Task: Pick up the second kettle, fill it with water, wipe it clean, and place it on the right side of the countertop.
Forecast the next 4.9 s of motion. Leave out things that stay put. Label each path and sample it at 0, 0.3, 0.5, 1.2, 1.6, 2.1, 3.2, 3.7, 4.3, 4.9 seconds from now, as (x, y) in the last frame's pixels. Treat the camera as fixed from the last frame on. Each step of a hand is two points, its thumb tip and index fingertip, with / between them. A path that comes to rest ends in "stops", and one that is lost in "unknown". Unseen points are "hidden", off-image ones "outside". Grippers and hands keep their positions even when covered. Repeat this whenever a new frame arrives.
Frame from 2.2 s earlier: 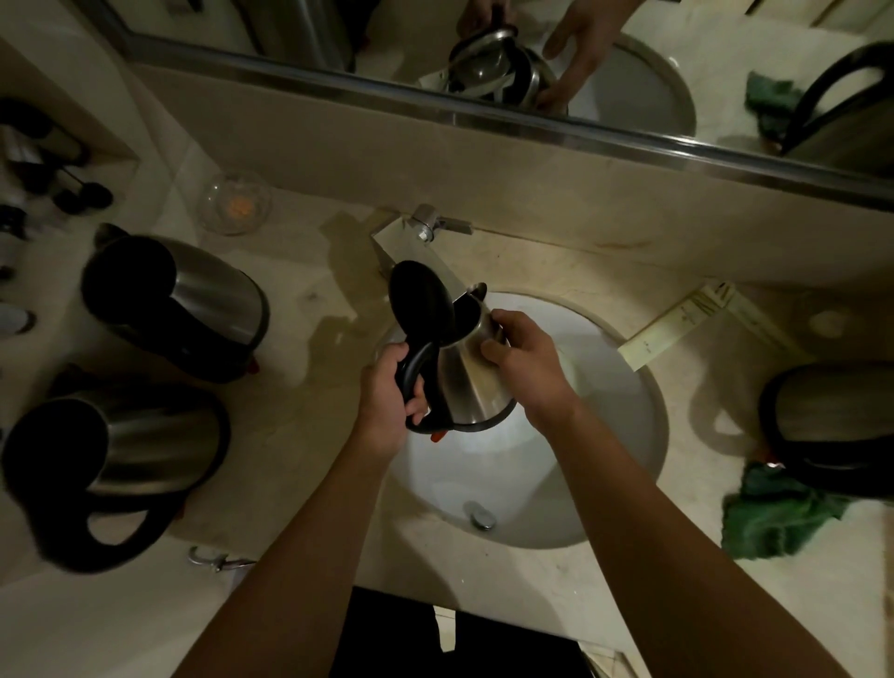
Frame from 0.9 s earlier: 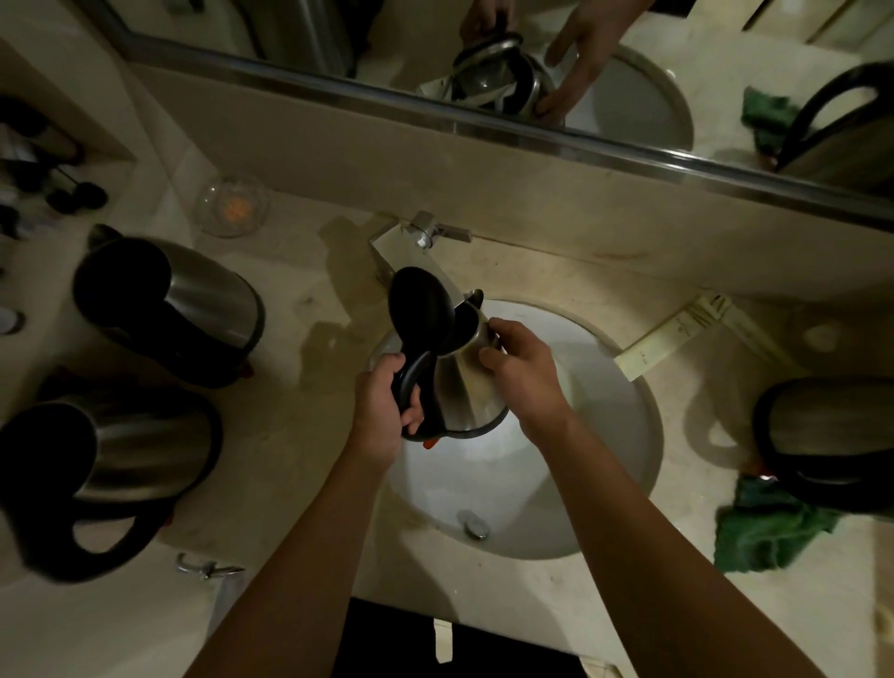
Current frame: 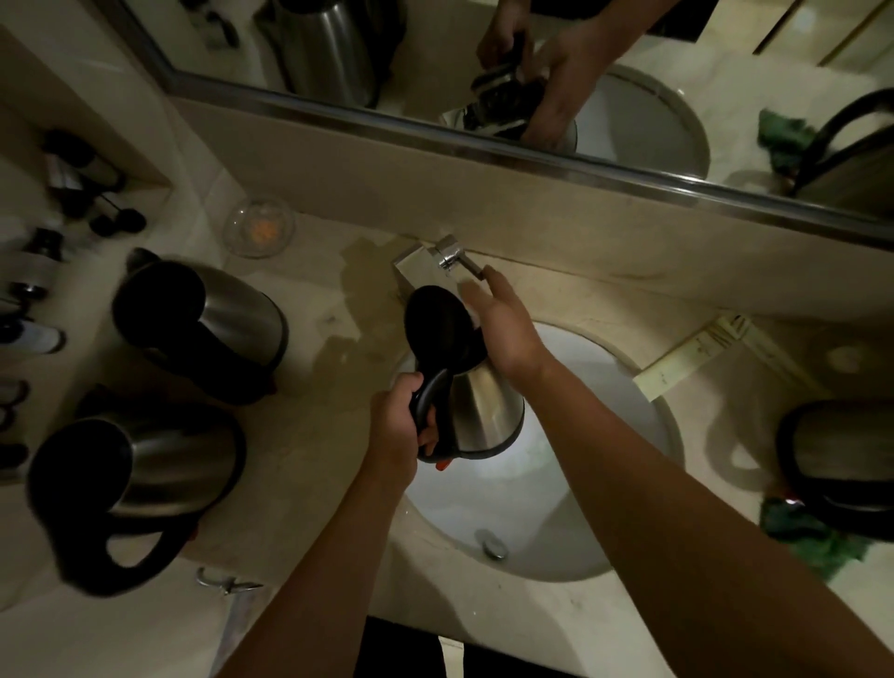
steel kettle with black handle: (468, 390) (456, 424) (463, 469) outside outside outside outside outside outside outside
green cloth: (817, 538) (817, 538) (817, 538) (841, 562) outside outside outside outside outside outside
left hand: (427, 380)/(424, 415) (416, 419)/(416, 467) (425, 463)/(424, 515) (647, 658)/outside outside outside outside outside outside outside
right hand: (457, 282)/(475, 271) (462, 369)/(512, 363) (484, 413)/(540, 406) (744, 581)/(748, 545) outside outside outside outside outside outside/(839, 557)

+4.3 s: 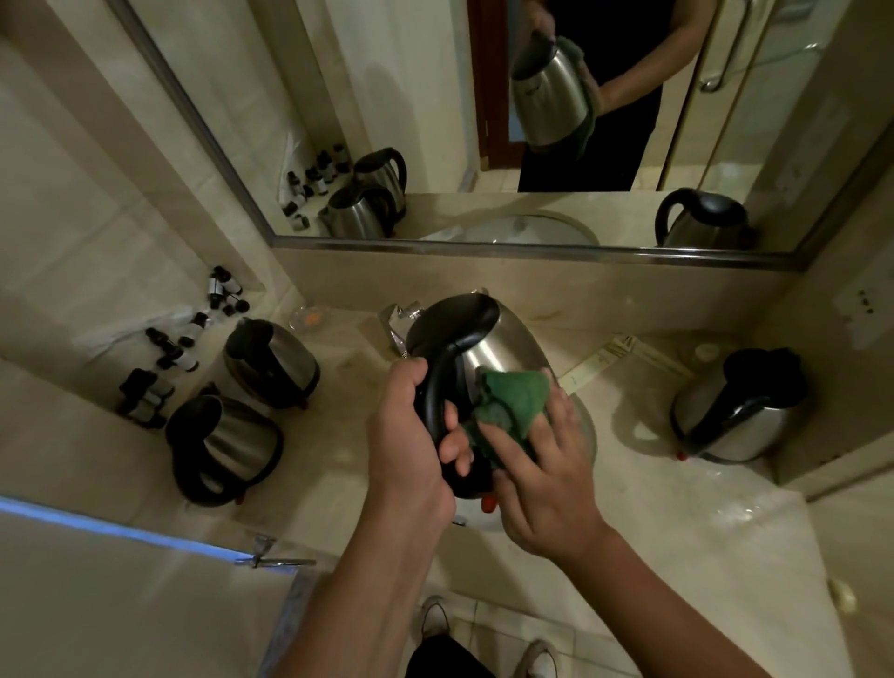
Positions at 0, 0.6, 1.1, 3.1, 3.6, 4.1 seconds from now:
steel kettle with black handle: (478, 377) (501, 392) (511, 370) (430, 307) (452, 337) (470, 362)
green cloth: (511, 403) (565, 448) (615, 398) (531, 268) (546, 376) (558, 463)
left hand: (423, 361)/(454, 400) (454, 368)/(454, 420) (424, 313)/(441, 344) unknown
right hand: (495, 455)/(479, 408) (569, 379)/(543, 365) (602, 395)/(608, 375) (509, 305)/(497, 257) unknown

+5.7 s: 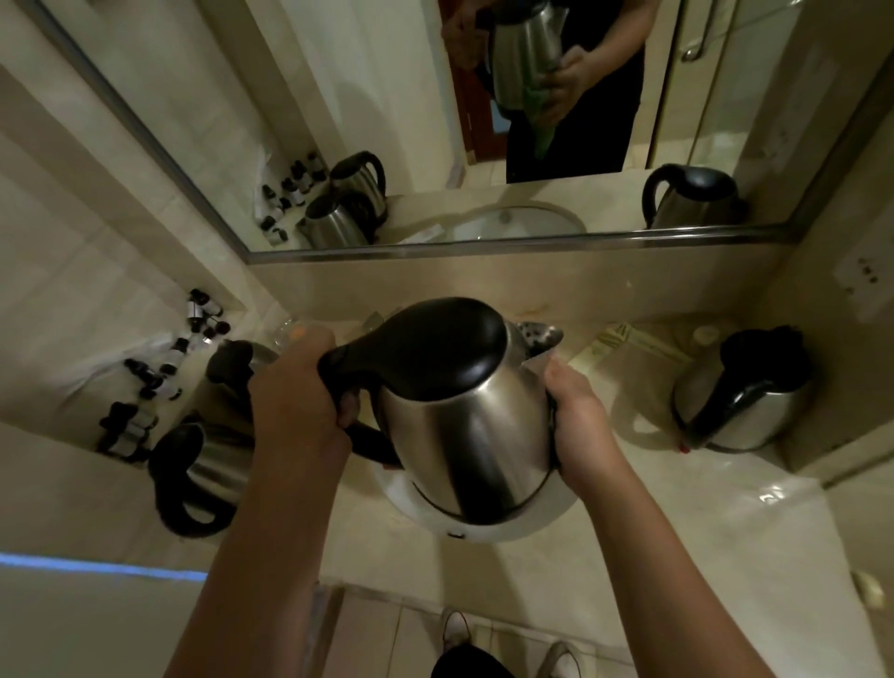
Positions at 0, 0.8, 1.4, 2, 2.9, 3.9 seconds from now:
steel kettle with black handle: (458, 407) (446, 375) (422, 370) (450, 378) (466, 373) (437, 376)
green cloth: hidden (545, 330) (505, 299) (475, 393) (516, 295) (470, 288)
left hand: (330, 341)/(330, 353) (322, 340)/(336, 356) (317, 352)/(336, 360) (373, 357)/(385, 395) (402, 333)/(415, 371) (384, 322)/(394, 369)
right hand: (537, 353)/(504, 366) (548, 358)/(538, 314) (479, 357)/(481, 291) (448, 460)/(420, 405) (528, 324)/(540, 264) (492, 322)/(491, 254)

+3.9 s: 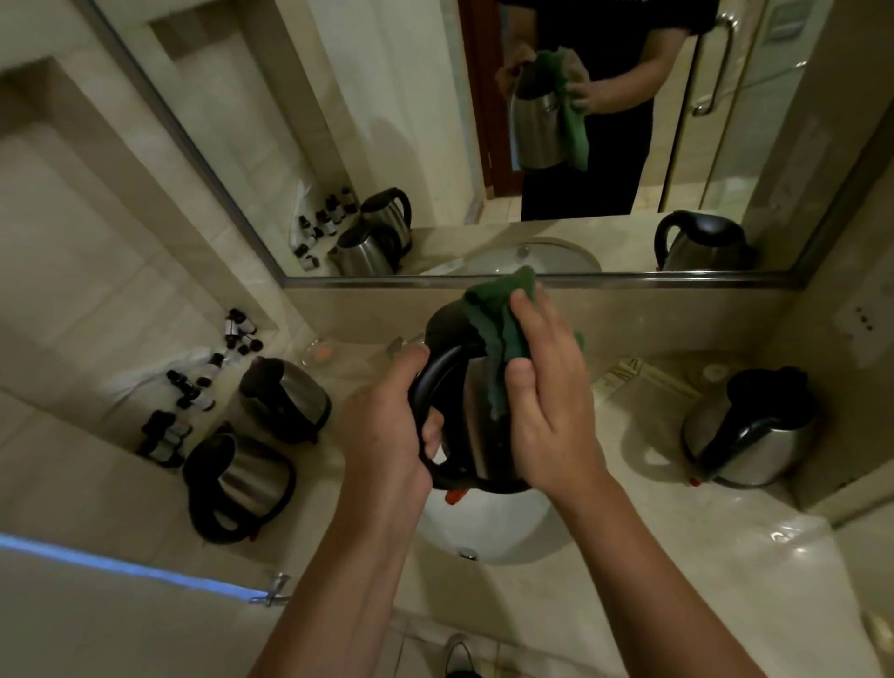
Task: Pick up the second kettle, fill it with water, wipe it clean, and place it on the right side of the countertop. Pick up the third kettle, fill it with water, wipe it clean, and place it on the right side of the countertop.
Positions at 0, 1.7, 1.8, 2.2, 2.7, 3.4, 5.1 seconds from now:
steel kettle with black handle: (469, 396) (590, 428) (594, 416) (602, 384) (693, 464) (770, 533) (711, 502)
green cloth: (500, 322) hidden (539, 522) (659, 486) (790, 433) (877, 525) (651, 552)
left hand: (425, 347)/(435, 388) (498, 372)/(501, 412) (511, 371)/(508, 413) (532, 342)/(528, 368) (649, 426)/(624, 469) (736, 527)/(712, 547) (218, 471)/(197, 450)

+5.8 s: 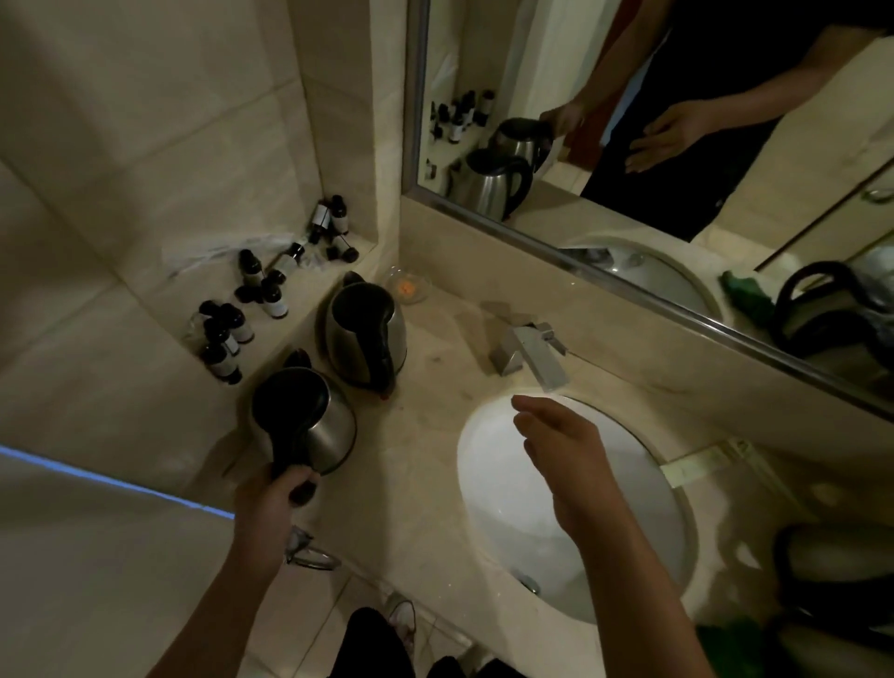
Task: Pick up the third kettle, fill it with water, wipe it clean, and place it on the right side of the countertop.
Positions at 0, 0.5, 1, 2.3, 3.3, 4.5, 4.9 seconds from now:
steel kettle with black handle: (303, 421) (456, 448) (573, 445) (582, 413) (577, 413) (567, 417) (567, 418)
left hand: (314, 468)/(311, 485) (375, 441)/(389, 478) (511, 416)/(507, 451) (516, 398)/(521, 428) (513, 398)/(520, 429) (514, 397)/(515, 430) (523, 397)/(516, 433)
right hand: (520, 424)/(511, 403) (547, 424)/(538, 404) (614, 374)/(602, 355) (592, 391)/(584, 383) (584, 398)/(584, 385) stops

